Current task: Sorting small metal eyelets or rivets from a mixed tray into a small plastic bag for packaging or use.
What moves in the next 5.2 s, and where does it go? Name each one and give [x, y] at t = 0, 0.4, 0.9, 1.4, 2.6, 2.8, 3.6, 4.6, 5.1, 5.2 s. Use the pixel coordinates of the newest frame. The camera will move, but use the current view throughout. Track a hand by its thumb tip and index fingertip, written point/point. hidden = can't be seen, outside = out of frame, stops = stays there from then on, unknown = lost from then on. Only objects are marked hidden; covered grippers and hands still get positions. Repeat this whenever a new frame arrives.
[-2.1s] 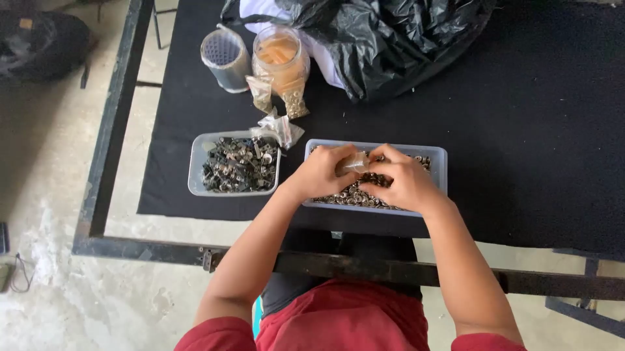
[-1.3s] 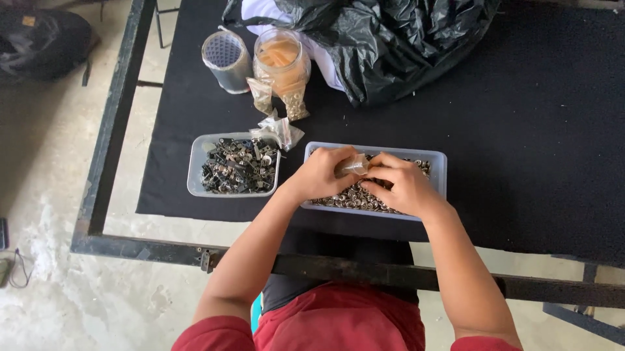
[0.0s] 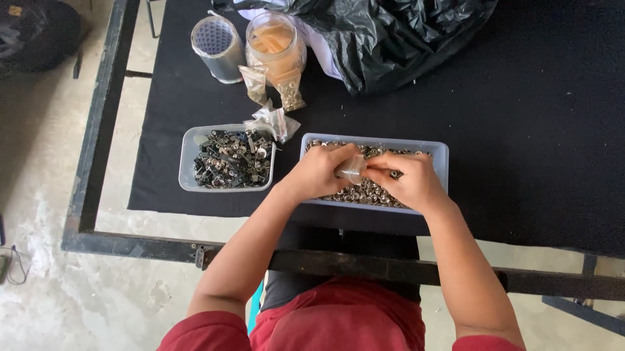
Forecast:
small clear plastic zip bag: [352, 170] [352, 169] [352, 172] [353, 176] [353, 177] [352, 175] [354, 175] [350, 178] [355, 184] [359, 186]
left hand: [353, 180]/[358, 157] [355, 179]/[361, 158] [357, 179]/[361, 165] [360, 182]/[360, 167] [369, 179]/[363, 170] [368, 177]/[363, 168] [370, 179]/[366, 170] [365, 181]/[366, 168] [370, 192]/[368, 174] [371, 194]/[367, 177]
right hand: [364, 170]/[364, 164] [365, 169]/[365, 164] [367, 168]/[362, 161] [365, 170]/[364, 166] [370, 176]/[370, 166] [369, 177]/[368, 168] [371, 170]/[365, 171] [366, 175]/[363, 172] [367, 177]/[367, 176] [370, 177]/[369, 179]

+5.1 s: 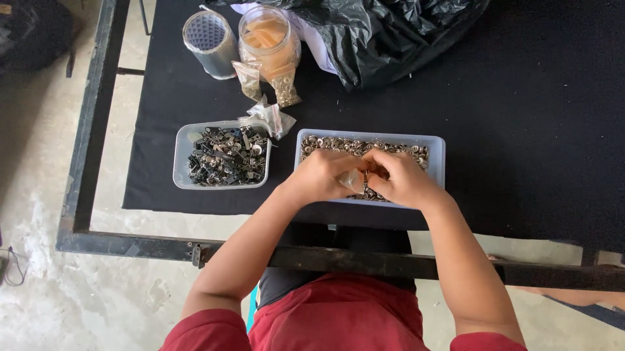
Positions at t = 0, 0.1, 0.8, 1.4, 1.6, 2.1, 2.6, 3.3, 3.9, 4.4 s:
small clear plastic zip bag: [352, 179] [355, 182] [357, 180] [354, 172] [347, 158] [332, 130] [341, 139] [343, 142] [341, 139] [350, 154]
left hand: [367, 187]/[365, 170] [368, 190]/[364, 172] [368, 178]/[367, 167] [363, 172]/[360, 163] [358, 158]/[359, 144] [334, 140]/[330, 118] [350, 150]/[350, 123] [351, 155]/[352, 126] [355, 153]/[343, 112] [360, 173]/[363, 133]
right hand: [364, 173]/[364, 172] [367, 173]/[365, 175] [372, 173]/[369, 172] [368, 162]/[371, 167] [366, 155]/[372, 160] [356, 173]/[354, 165] [352, 172]/[349, 168] [349, 180]/[354, 176] [368, 152]/[366, 150] [366, 156]/[362, 152]

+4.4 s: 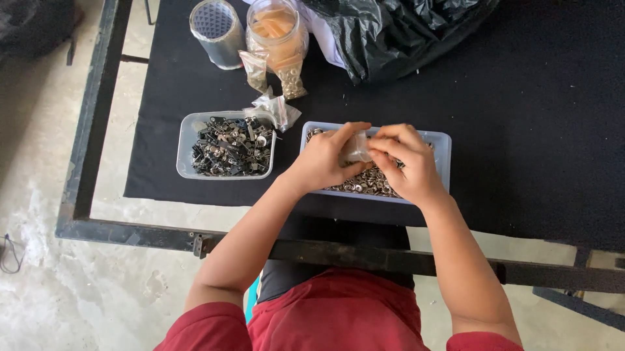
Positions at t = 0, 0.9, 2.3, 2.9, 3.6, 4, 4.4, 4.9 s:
small clear plastic zip bag: [356, 147] [383, 130] [444, 114] [436, 120] [399, 142] [386, 173] [378, 175] [398, 164]
left hand: [365, 167]/[370, 126] [368, 156]/[374, 132] [410, 187]/[417, 177] [375, 166]/[378, 159] [367, 165]/[368, 159] [340, 159]/[344, 146] [351, 181]/[363, 159] [364, 168]/[371, 159]
right hand: [373, 149]/[369, 145] [374, 144]/[379, 128] [439, 116]/[436, 123] [430, 127]/[428, 125] [387, 149]/[393, 135] [364, 188]/[379, 168] [369, 179]/[374, 171] [377, 161]/[375, 158]

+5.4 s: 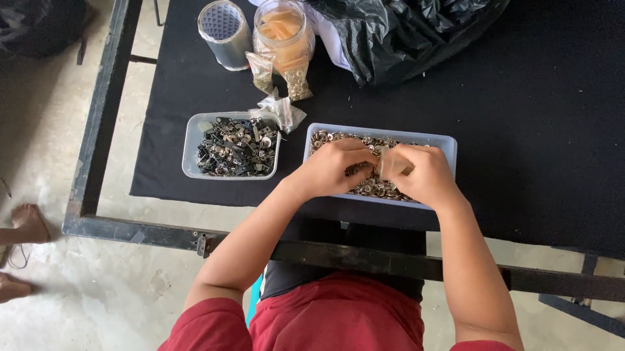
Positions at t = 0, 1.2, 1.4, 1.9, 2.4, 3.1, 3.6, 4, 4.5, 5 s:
small clear plastic zip bag: [394, 164] [399, 165] [402, 166] [406, 166] [406, 164] [391, 157] [406, 148] [405, 154] [399, 155] [387, 165]
left hand: [372, 170]/[377, 164] [377, 165]/[381, 159] [381, 166]/[384, 161] [383, 170]/[384, 166] [381, 169]/[383, 158] [377, 155]/[379, 149] [354, 142]/[357, 137] [354, 173]/[363, 166] [361, 162]/[366, 158] [374, 157]/[377, 153]
right hand: [396, 166]/[387, 162] [381, 163]/[384, 171] [380, 165]/[390, 178] [380, 169]/[390, 183] [385, 165]/[384, 176] [378, 166]/[377, 152] [391, 152]/[393, 134] [386, 166]/[394, 135] [378, 172]/[390, 137] [371, 173]/[374, 152]

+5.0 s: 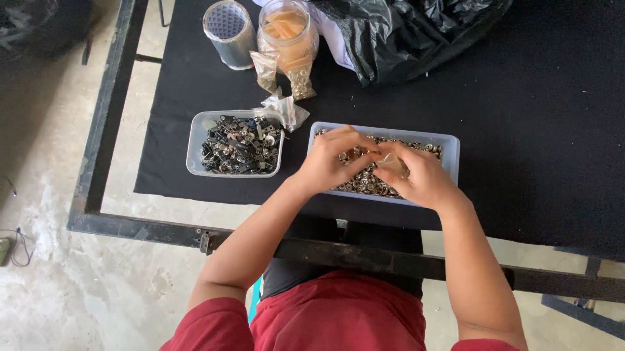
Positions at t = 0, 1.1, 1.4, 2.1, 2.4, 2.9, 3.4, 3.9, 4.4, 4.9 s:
small clear plastic zip bag: [390, 163] [393, 167] [393, 164] [390, 167] [392, 164] [397, 159] [390, 169] [388, 167] [424, 144] [434, 137]
left hand: [377, 155]/[380, 150] [374, 180]/[376, 170] [375, 174]/[373, 169] [376, 174]/[373, 163] [379, 174]/[375, 164] [370, 156]/[369, 153] [378, 161]/[378, 160] [377, 163]/[382, 162] [388, 188]/[389, 169] [391, 181]/[393, 174]
right hand: [374, 171]/[377, 151] [378, 168]/[379, 155] [381, 167]/[401, 176] [385, 173]/[383, 167] [384, 165]/[380, 166] [378, 167]/[385, 150] [372, 171]/[371, 158] [370, 171]/[371, 158] [401, 145]/[415, 148] [412, 134]/[426, 142]

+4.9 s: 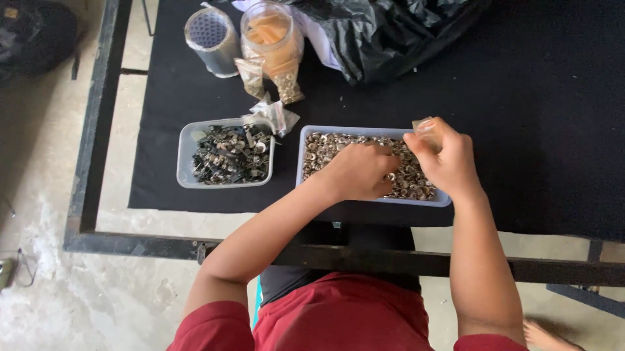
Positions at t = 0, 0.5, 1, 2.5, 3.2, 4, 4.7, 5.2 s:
small clear plastic zip bag: [427, 133] [469, 118] [458, 120] [393, 160] [403, 151] [390, 166] [399, 154] [398, 161]
left hand: [386, 180]/[388, 173] [413, 191]/[417, 179] [410, 180]/[414, 172] [385, 154]/[388, 153] [379, 171]/[380, 152] [374, 160]/[375, 153] [376, 160]/[381, 149] [381, 178]/[380, 159]
right hand: [404, 132]/[419, 138] [446, 114]/[444, 121] [435, 119]/[435, 124] [377, 169]/[382, 152] [388, 154]/[397, 144] [380, 172]/[381, 165] [391, 158]/[391, 147] [387, 172]/[384, 156]

